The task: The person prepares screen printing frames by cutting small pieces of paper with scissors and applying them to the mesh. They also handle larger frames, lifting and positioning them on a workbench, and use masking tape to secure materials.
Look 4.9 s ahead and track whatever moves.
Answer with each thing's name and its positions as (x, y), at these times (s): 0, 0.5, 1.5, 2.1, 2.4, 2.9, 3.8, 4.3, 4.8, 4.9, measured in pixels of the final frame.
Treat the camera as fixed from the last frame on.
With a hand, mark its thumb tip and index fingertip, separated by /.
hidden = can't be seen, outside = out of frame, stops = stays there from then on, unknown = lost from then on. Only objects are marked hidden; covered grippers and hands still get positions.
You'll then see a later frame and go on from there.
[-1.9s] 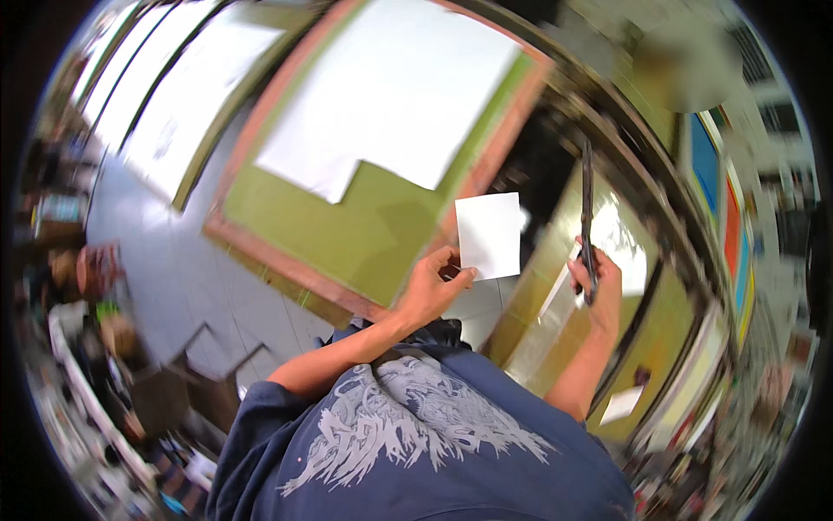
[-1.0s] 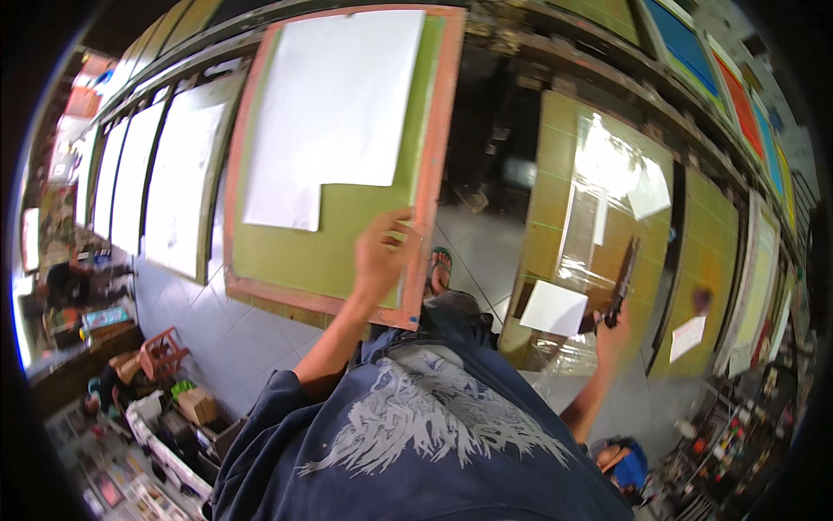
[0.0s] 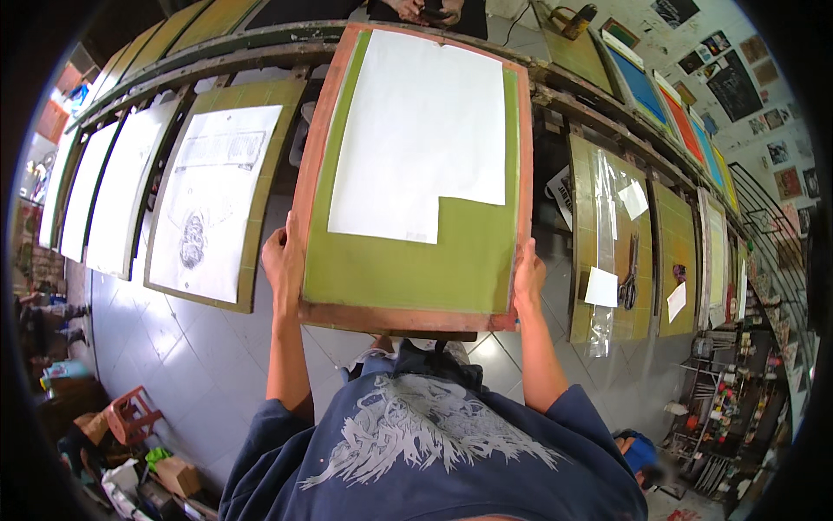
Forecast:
screen printing frame with green mesh and attached paper sheet: (416, 182) (376, 54) (57, 373) hidden hidden hidden hidden (56, 192) (91, 200) (95, 201)
left hand: (291, 216)/(295, 237) (90, 278)/(109, 264) (93, 436)/(100, 425) (94, 458)/(74, 451) unknown
right hand: (531, 239)/(518, 263) (564, 235)/(540, 202) (110, 454)/(95, 423) (66, 419)/(60, 402) unknown

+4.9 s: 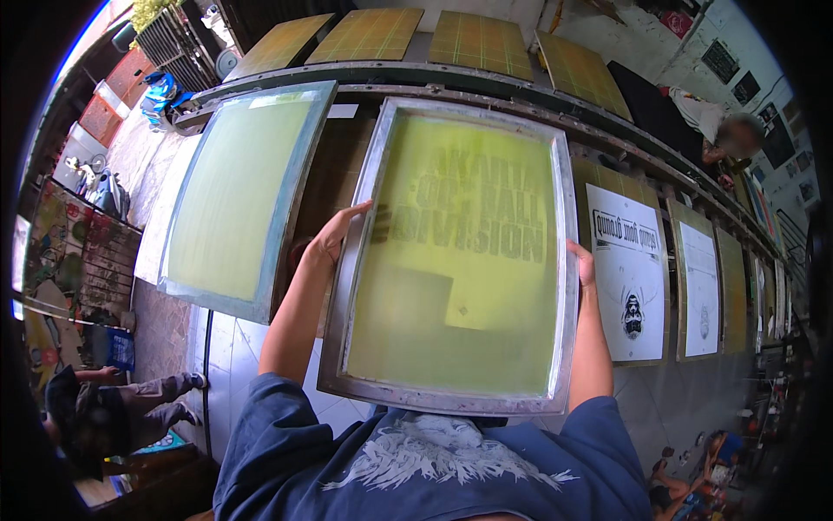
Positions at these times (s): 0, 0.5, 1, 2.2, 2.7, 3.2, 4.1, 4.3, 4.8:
screen printing frame with green mesh and attached paper sheet: (458, 250) (470, 230) (466, 250) (463, 246) (465, 244) (461, 245) (463, 247) (461, 247) (464, 259)
left hand: (367, 203)/(379, 206) (378, 176)/(391, 183) (379, 203)/(386, 206) (385, 195)/(370, 204) stops
right hand: (567, 241)/(550, 238) (579, 224)/(562, 221) (562, 241)/(548, 238) (559, 227)/(546, 232) stops

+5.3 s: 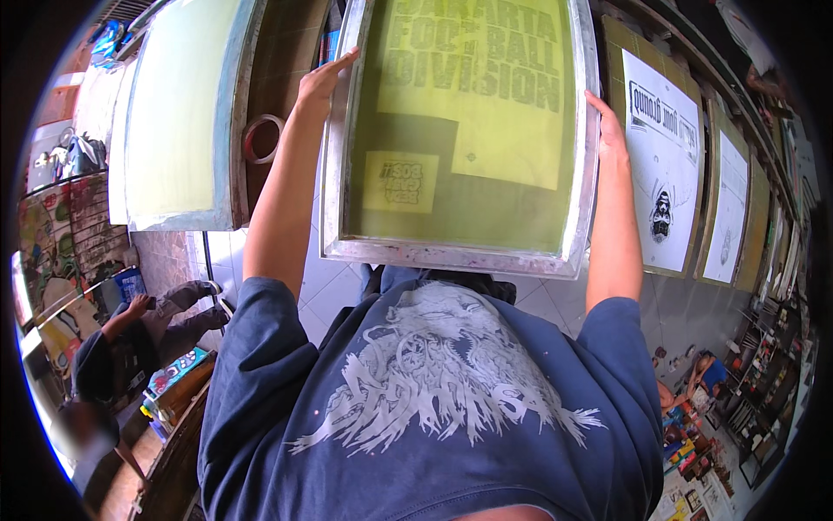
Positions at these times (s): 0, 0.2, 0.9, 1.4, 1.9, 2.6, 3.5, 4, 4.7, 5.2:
screen printing frame with green mesh and attached paper sheet: (466, 115) (466, 115) (466, 117) (466, 117) (465, 123) (464, 113) (463, 105) (470, 102) (468, 95) (463, 97)
left hand: (357, 54)/(344, 62) (357, 53)/(347, 61) (357, 52)/(343, 64) (357, 53)/(346, 71) (354, 45)/(343, 80) (367, 50)/(359, 60) (370, 47)/(354, 78) (364, 45)/(347, 81) (357, 55)/(357, 53) (362, 47)/(348, 80)
right hand: (584, 92)/(573, 93) (584, 93)/(572, 94) (584, 94)/(573, 94) (586, 93)/(583, 95) (599, 84)/(608, 82) (446, 218)/(443, 190) (353, 246)/(362, 190) (340, 251)/(337, 186) (393, 254)/(407, 191) (404, 250)/(424, 188)

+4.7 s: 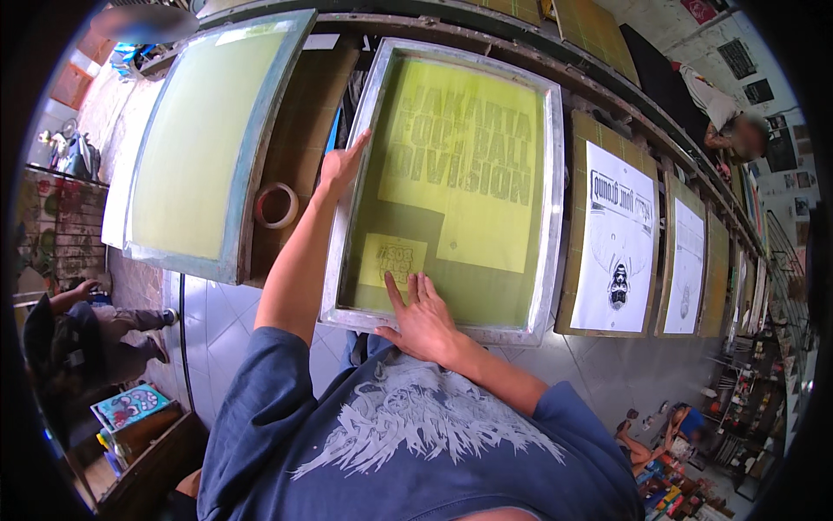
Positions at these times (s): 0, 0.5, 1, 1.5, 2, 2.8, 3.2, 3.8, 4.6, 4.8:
left hand: (361, 140)/(359, 138) (366, 133)/(348, 162) (369, 131)/(352, 163) (372, 131)/(353, 165) (373, 132)/(356, 163) (338, 164)/(332, 165) (328, 256)/(330, 265) (336, 256)/(338, 263) (335, 256)/(336, 269) (335, 254)/(338, 272)
right hand: (380, 325)/(396, 270) (390, 323)/(410, 269) (391, 323)/(411, 268) (356, 327)/(364, 265) (334, 325)/(336, 261) (545, 274)/(569, 262) (518, 283)/(550, 269) (396, 327)/(393, 300) (535, 265)/(565, 255) (534, 263)/(561, 255)

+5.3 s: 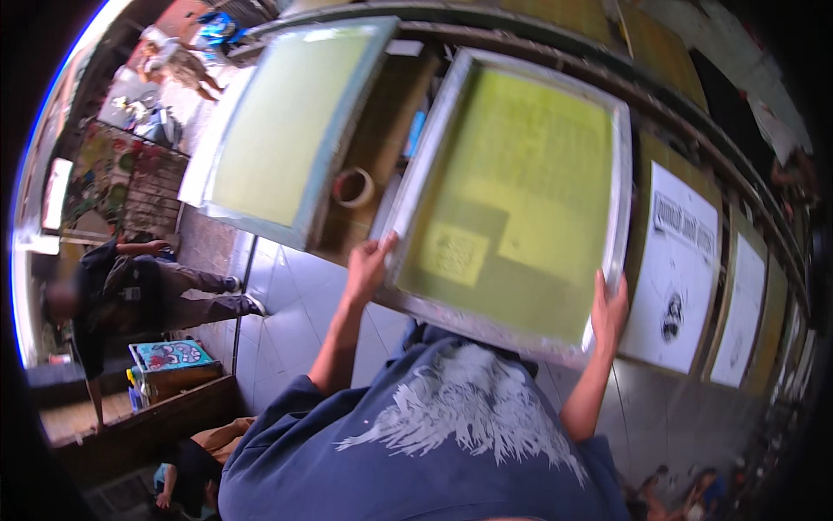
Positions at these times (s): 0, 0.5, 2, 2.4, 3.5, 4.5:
screen printing frame with green mesh and attached paper sheet: (514, 202) (546, 192) hidden (706, 484) (743, 456) (770, 445)
small paper square with printed logo: (454, 253) (475, 257) hidden outside (716, 489) (757, 468)
left hand: (394, 236)/(394, 255) (396, 228)/(389, 255) (697, 509)/(734, 479) (683, 456)/(707, 453) (761, 408)/(754, 406) (780, 414)/(780, 409)
right hand: (601, 273)/(619, 274) (638, 295)/(649, 287) outside outside (688, 508)/(689, 501) (734, 489)/(733, 486)

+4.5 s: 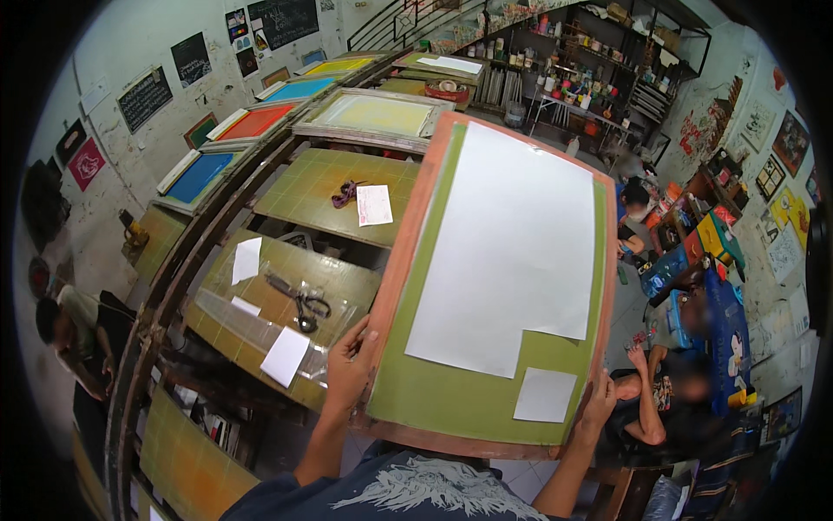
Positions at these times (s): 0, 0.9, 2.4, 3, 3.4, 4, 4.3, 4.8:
screen printing frame with green mesh and attached paper sheet: (501, 280) (548, 166) (481, 78) (434, 85) (427, 94) (428, 87) (419, 72) (419, 72)
small paper square with printed logo: (544, 395) (584, 201) (516, 73) (472, 62) (468, 66) (469, 61) (479, 50) (479, 50)
left hand: (373, 335)/(369, 320) (499, 149)/(491, 148) (468, 71)/(464, 74) (455, 79)/(452, 83) (454, 81)/(451, 88) (471, 83)/(467, 88) (508, 102)/(504, 107) (542, 130)/(540, 134)
right hand: (606, 372)/(595, 375) (619, 215)/(609, 223) (529, 68)/(526, 76) (467, 59)/(468, 66) (461, 68)/(459, 71) (461, 53)/(459, 52) (473, 66)/(468, 65) (510, 104)/(508, 104)

